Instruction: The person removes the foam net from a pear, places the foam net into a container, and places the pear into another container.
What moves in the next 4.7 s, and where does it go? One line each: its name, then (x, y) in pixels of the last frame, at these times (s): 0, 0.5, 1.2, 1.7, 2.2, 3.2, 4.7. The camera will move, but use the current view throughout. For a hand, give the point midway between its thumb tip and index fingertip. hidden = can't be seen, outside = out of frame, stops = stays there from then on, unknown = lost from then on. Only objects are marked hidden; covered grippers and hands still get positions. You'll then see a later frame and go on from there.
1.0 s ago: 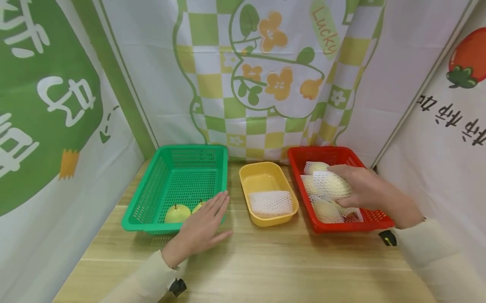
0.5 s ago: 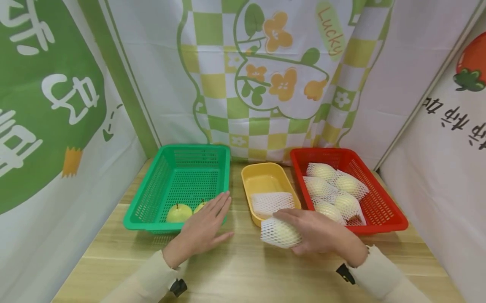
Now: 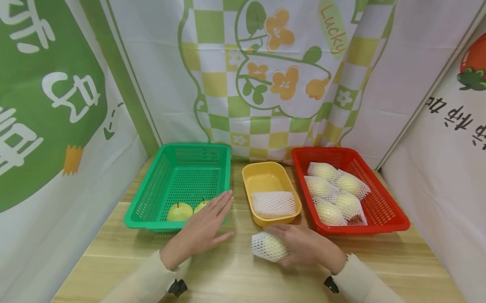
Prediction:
yellow pear: (273, 247) (278, 243) (276, 243) (277, 244) (263, 245) (238, 250) (240, 250)
white foam net: (269, 247) (275, 243) (276, 242) (278, 243) (268, 245) (281, 236) (271, 202)
left hand: (228, 216) (239, 244) (260, 240) (264, 245) (252, 245) (234, 250) (235, 249)
right hand: (264, 243) (273, 240) (271, 239) (270, 243) (270, 246) (288, 232) (275, 196)

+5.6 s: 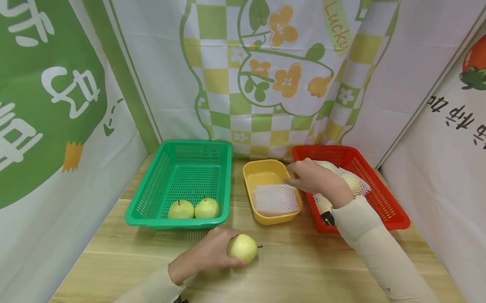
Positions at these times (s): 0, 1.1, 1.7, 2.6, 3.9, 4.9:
yellow pear: (243, 249) (245, 251) (218, 208) (162, 192) (169, 198) (167, 199)
left hand: (237, 248) (240, 249) (215, 208) (162, 189) (164, 196) (225, 201)
right hand: (281, 181) (293, 209) stops

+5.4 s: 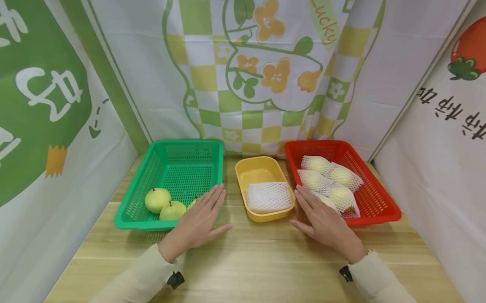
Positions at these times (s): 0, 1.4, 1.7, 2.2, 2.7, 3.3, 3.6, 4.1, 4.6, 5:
yellow pear: (327, 203) (316, 202) (318, 193) (299, 192) (265, 229) (261, 246) (263, 247) (267, 245) (264, 244) (262, 245)
white foam net: (327, 203) (314, 202) (315, 193) (294, 192) (261, 229) (257, 246) (259, 247) (264, 246) stops
right hand: (286, 205) (307, 205) (309, 196) (288, 195) (257, 228) (253, 242) (253, 244) (261, 242) (254, 242) (256, 243)

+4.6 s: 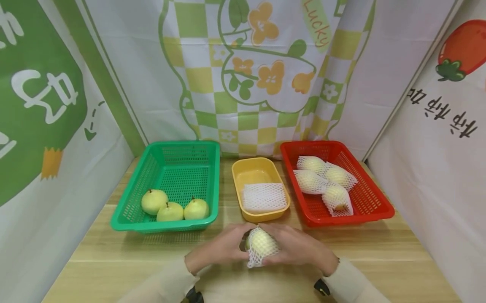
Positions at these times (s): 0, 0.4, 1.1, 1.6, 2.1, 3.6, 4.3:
yellow pear: (261, 243) (259, 244) (243, 243) (238, 244) (231, 246) stops
white foam net: (262, 247) (262, 246) (255, 245) (251, 246) (267, 227) (258, 194) (254, 198)
left hand: (250, 239) (247, 238) (237, 239) (237, 241) (227, 244) stops
right hand: (251, 241) (254, 243) (251, 246) (245, 245) (261, 225) (255, 189) (248, 197)

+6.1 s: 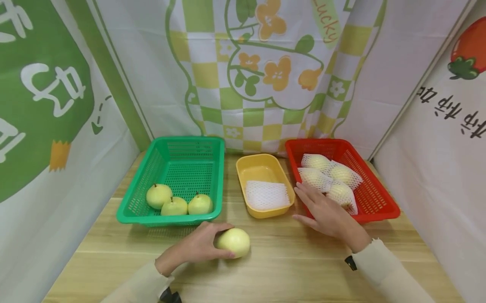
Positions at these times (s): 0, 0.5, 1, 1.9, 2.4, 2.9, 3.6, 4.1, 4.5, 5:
yellow pear: (235, 243) (227, 237) (192, 185) (189, 189) stops
left hand: (230, 240) (221, 234) (188, 188) (187, 186) (187, 187) (187, 173) (213, 195) (219, 206) stops

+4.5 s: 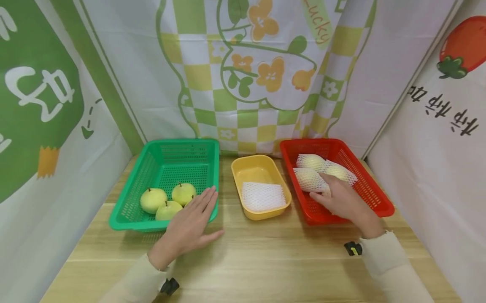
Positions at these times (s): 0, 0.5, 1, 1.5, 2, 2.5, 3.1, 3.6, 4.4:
pear in white foam net: (336, 195) (334, 193) (334, 193) (340, 184) (304, 191) (260, 235) (258, 241) (261, 238) (263, 237)
left hand: (215, 211) (215, 211) (215, 211) (215, 211) (215, 211) (215, 211) (215, 209) (228, 239) (245, 236)
right hand: (306, 184) (323, 197) (323, 198) (329, 188) (295, 193) (255, 233) (252, 238) (255, 235) (256, 238)

